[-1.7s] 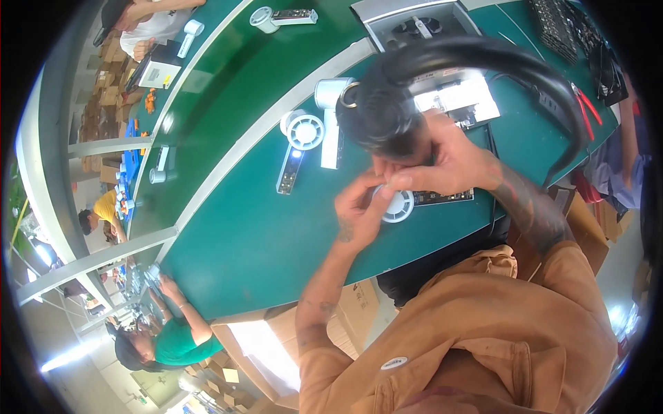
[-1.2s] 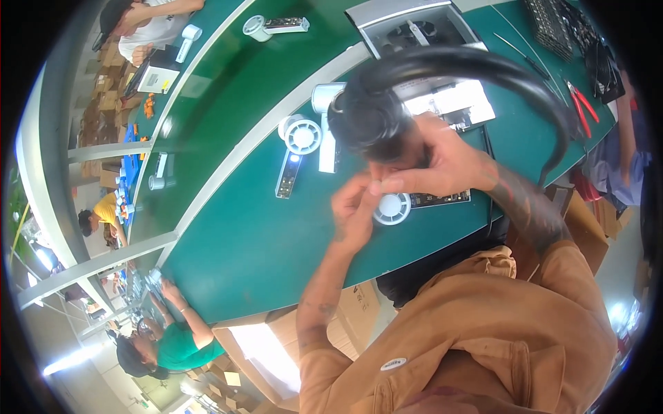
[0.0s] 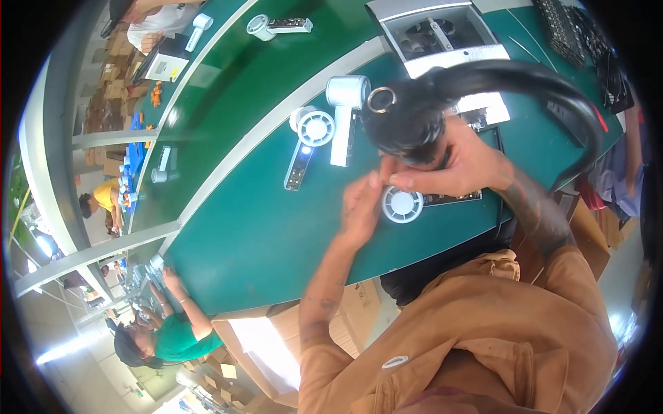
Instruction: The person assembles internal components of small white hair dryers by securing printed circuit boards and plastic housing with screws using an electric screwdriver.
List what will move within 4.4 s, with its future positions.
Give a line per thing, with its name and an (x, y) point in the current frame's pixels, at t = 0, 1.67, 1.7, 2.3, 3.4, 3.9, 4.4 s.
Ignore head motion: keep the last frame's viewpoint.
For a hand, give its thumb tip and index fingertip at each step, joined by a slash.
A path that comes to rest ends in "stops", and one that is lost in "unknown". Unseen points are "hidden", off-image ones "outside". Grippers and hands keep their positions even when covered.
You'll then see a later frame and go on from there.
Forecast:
black corded electric screwdriver: (406, 126) (410, 129) (408, 129) (392, 167) (391, 149) (401, 139) (393, 135)
right hand: (399, 183)/(377, 136) (398, 185)/(388, 166) (399, 183)/(390, 165) (398, 204)/(387, 160) (396, 186)/(395, 154) (397, 193)/(387, 165) (392, 186)/(392, 168)

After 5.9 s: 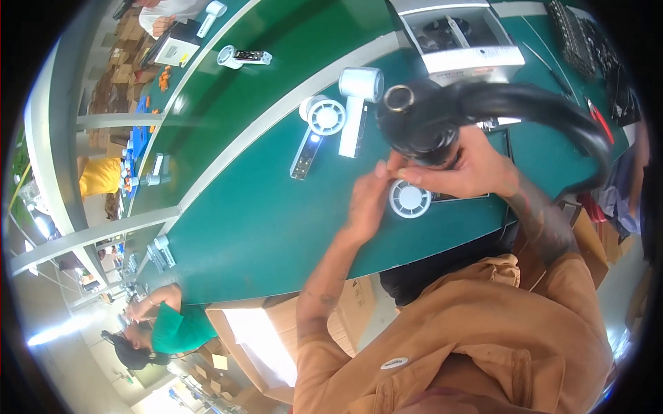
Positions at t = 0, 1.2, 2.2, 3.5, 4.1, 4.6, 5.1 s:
black corded electric screwdriver: (418, 126) (412, 141) (389, 161) (387, 170) (390, 183) (397, 180) (395, 188)
left hand: (375, 165)/(407, 165) (382, 176)/(401, 173) (404, 197)/(398, 172) (377, 189)/(368, 156) (372, 192)/(363, 164) (391, 200)/(382, 170) (372, 166)/(376, 158)
right hand: (407, 176)/(397, 141) (410, 191)/(401, 151) (407, 193)/(399, 154) (411, 194)/(395, 152) (410, 198)/(390, 157) (420, 198)/(398, 161) (419, 198)/(390, 163)

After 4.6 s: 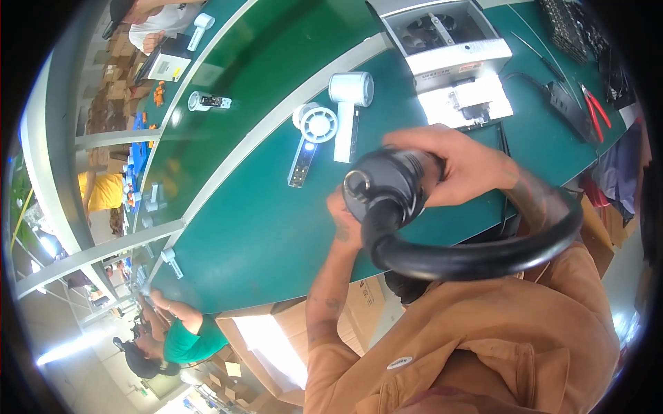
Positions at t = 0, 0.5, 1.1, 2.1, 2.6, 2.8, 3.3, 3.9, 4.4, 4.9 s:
black corded electric screwdriver: (390, 184) (389, 191) (391, 206) (392, 210) (389, 203) (382, 203) (376, 217) (381, 199) (374, 206) (376, 208)
left hand: (388, 202)/(377, 173) (367, 169)/(371, 160) (389, 195)/(383, 188) (387, 195)/(375, 183) (381, 194)/(371, 178) (395, 204)/(385, 180) (368, 193)/(386, 181) (405, 200)/(397, 167) (397, 207)/(391, 172) (376, 203)/(366, 179)
right hand: (415, 200)/(390, 165) (413, 200)/(382, 167) (415, 206)/(379, 175) (415, 204)/(372, 175) (413, 205)/(370, 173) (414, 200)/(374, 169) (410, 208)/(370, 182) (412, 201)/(380, 173) (410, 204)/(378, 181) (407, 205)/(377, 182)

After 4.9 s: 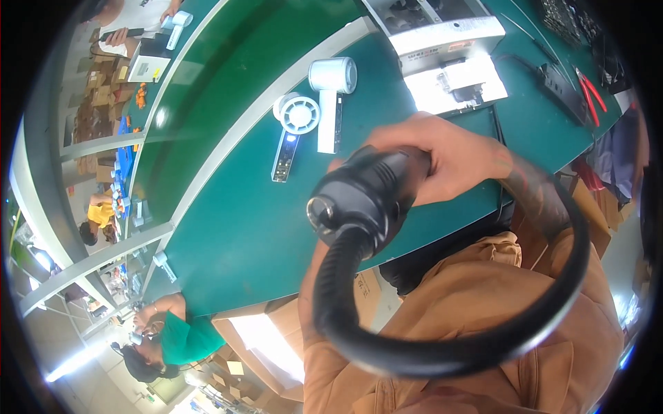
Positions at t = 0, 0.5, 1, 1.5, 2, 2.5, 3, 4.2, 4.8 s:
left hand: (368, 192)/(357, 167) (371, 195)/(361, 165) (402, 191)/(391, 165) (369, 199)/(357, 168) (398, 190)/(386, 176) (388, 186)/(375, 169) (371, 176)/(362, 164) (331, 157)/(365, 149) (336, 189)/(363, 162)
right hand: (402, 193)/(369, 169) (407, 193)/(372, 166) (410, 193)/(375, 165) (408, 193)/(371, 165) (408, 196)/(373, 169) (411, 195)/(373, 169) (411, 196)/(361, 162) (403, 190)/(358, 151) (406, 203)/(366, 166)

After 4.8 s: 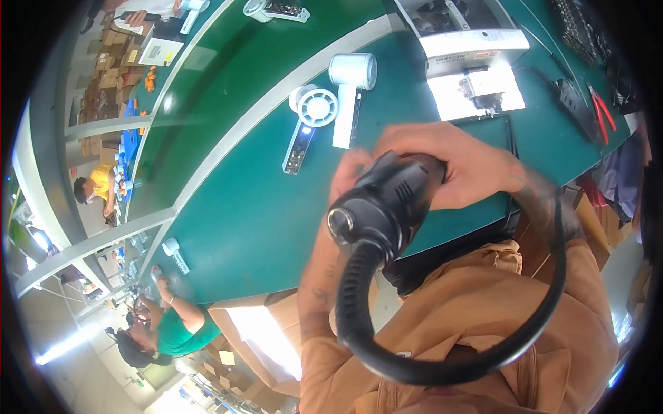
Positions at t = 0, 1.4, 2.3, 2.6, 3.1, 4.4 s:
black corded electric screwdriver: (385, 202) (383, 205) (386, 196) (384, 203) (392, 216) (389, 218)
left hand: (348, 188)/(376, 161) (370, 197)/(384, 165) (407, 187)/(393, 163) (390, 179)/(380, 163) (391, 189)/(378, 179) (369, 193)/(383, 156)
right hand: (418, 206)/(381, 167) (421, 208)/(387, 172) (415, 208)/(389, 172) (420, 208)/(388, 174) (423, 210)/(393, 179) (417, 209)/(400, 182)

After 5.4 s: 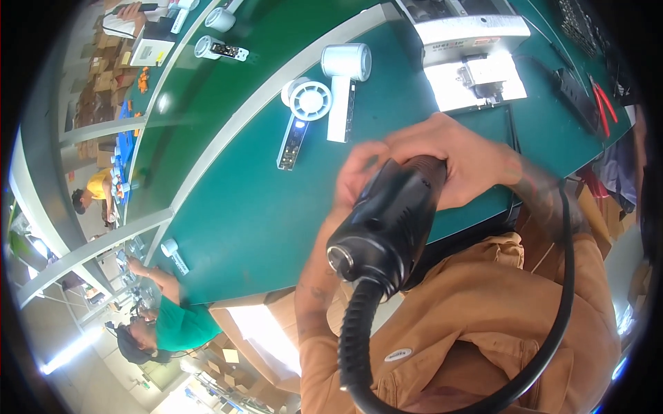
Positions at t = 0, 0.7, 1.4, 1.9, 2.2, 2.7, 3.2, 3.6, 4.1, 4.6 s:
black corded electric screwdriver: (387, 220) (381, 219) (371, 209) (365, 220) (368, 208) (369, 212) (374, 210) (370, 207) (364, 216) (371, 206)
left hand: (364, 164)/(375, 144) (373, 170)/(368, 124) (360, 154)/(381, 143) (358, 153)/(370, 134) (360, 183)/(363, 140) (356, 158)/(366, 146) (372, 174)/(365, 132) (384, 183)/(370, 132) (371, 175)/(360, 130) (363, 174)/(362, 135)
right hand: (412, 208)/(395, 178) (408, 208)/(388, 176) (397, 216)/(376, 172) (400, 231)/(373, 179) (403, 201)/(386, 170) (406, 208)/(385, 175) (406, 204)/(384, 176) (406, 214)/(375, 173) (406, 213)/(377, 175) (410, 212)/(379, 178)

